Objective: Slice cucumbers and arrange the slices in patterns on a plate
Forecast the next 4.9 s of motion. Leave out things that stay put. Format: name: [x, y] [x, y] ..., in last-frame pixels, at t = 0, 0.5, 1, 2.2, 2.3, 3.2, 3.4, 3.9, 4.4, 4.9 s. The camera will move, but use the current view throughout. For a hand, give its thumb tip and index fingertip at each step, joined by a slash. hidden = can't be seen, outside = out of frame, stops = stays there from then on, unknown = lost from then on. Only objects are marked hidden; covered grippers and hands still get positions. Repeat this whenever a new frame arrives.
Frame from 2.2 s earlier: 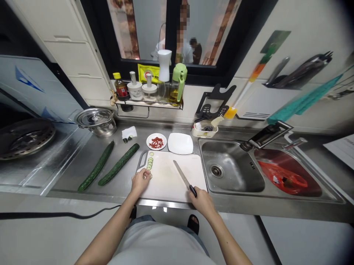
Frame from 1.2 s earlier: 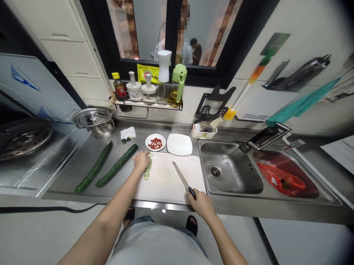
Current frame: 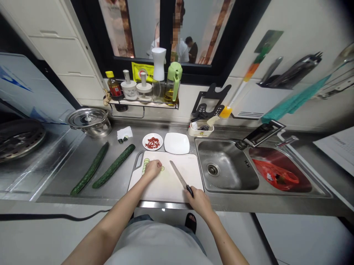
black-handled kitchen knife: [181, 177] [176, 183] stops

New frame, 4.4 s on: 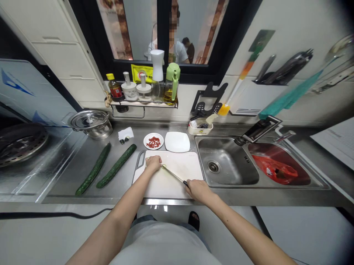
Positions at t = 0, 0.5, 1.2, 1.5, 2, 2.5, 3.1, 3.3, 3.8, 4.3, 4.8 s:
black-handled kitchen knife: [176, 177] [178, 178] [183, 178] [180, 174] [176, 173] [175, 172] [175, 172] [187, 170] [198, 172] [197, 169] [197, 167]
thin cucumber slice: [163, 166] [163, 166] [164, 167] [164, 167] [163, 167] [147, 177] stops
left hand: [161, 165]/[161, 163] [161, 164]/[161, 163] [162, 165]/[163, 165] [163, 165]/[162, 165] [161, 166]/[162, 166] [145, 176]/[143, 175] [143, 178]/[144, 178] [143, 176]/[144, 176] [147, 174]/[148, 174] [159, 163]/[159, 162] [168, 151]/[169, 153]
right hand: [187, 186]/[188, 186] [188, 189]/[190, 191] [190, 190]/[191, 194] [184, 185]/[185, 189] [180, 184]/[182, 187] [180, 183]/[182, 188] [181, 183]/[183, 187] [190, 180]/[191, 186] [198, 178]/[198, 184] [199, 181]/[203, 184] [192, 149]/[194, 149]

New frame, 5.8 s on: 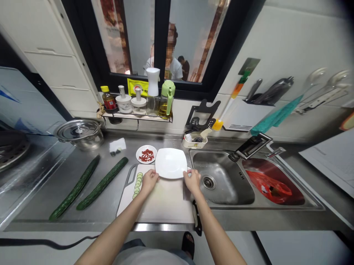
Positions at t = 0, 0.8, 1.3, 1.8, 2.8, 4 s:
white square plate: [171, 163] [162, 185] stops
thin cucumber slice: [136, 197] hidden hidden hidden [144, 192] [156, 188]
left hand: [157, 174]/[157, 176] [147, 198]/[146, 201] [147, 198]/[146, 202] [144, 198]/[143, 203] [143, 192]/[141, 192] [154, 184]/[156, 186]
right hand: [185, 172]/[186, 174] [177, 194]/[177, 197] [177, 195]/[177, 197] [177, 194]/[178, 197] [170, 189]/[169, 188] [159, 185]/[157, 187]

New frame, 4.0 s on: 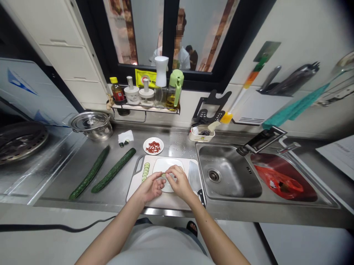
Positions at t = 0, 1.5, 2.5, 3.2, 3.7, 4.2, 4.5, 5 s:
thin cucumber slice: [164, 177] [164, 174] [168, 169] [168, 165] stops
left hand: [162, 173]/[164, 175] [165, 174]/[162, 167] [168, 168]/[166, 161] [166, 163]/[168, 158] stops
right hand: [167, 174]/[165, 175] [167, 176]/[164, 177] [170, 168]/[169, 170] [171, 164]/[171, 164] [171, 164]/[171, 163] [170, 166]/[169, 166] stops

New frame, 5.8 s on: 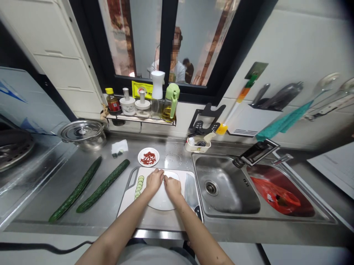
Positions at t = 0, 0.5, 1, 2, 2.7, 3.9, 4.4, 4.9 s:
thin cucumber slice: [137, 197] [137, 197] [137, 197] [145, 195] [154, 193] [158, 187] [163, 180] [164, 177]
left hand: [162, 174]/[163, 174] [157, 173]/[159, 170] [136, 186]/[136, 183] [146, 194]/[142, 195] [152, 187]/[155, 187] [158, 188]/[156, 184] [161, 181]/[160, 179] [161, 176]/[161, 175]
right hand: [166, 179]/[165, 179] [169, 178]/[168, 177] [170, 186]/[168, 184] [161, 193]/[159, 190] [156, 190]/[155, 191] [160, 185]/[162, 187] [167, 179]/[166, 181] [169, 175]/[166, 176]

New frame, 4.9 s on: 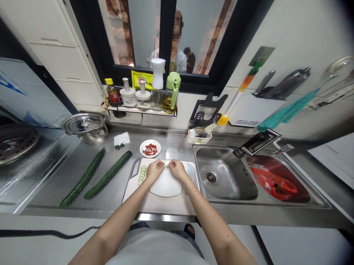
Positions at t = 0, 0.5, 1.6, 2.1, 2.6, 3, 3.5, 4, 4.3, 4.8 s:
thin cucumber slice: [141, 183] [141, 183] [141, 183] [141, 183] [141, 183] [141, 183] [141, 183] [141, 183] [141, 183] [150, 180]
left hand: [163, 166]/[163, 165] [163, 165]/[164, 165] [163, 170]/[166, 167] [163, 170]/[166, 168] [163, 170]/[166, 168] [161, 168]/[163, 166] [140, 175]/[141, 172] [139, 183]/[137, 180] [139, 184]/[138, 183] [149, 179]/[148, 178]
right hand: [170, 165]/[168, 166] [170, 164]/[169, 165] [170, 163]/[169, 163] [171, 164]/[170, 163] [171, 164]/[171, 164] [170, 167]/[170, 167] [174, 175]/[173, 176] [174, 179]/[173, 181] [173, 180]/[172, 181] [168, 179]/[166, 179]

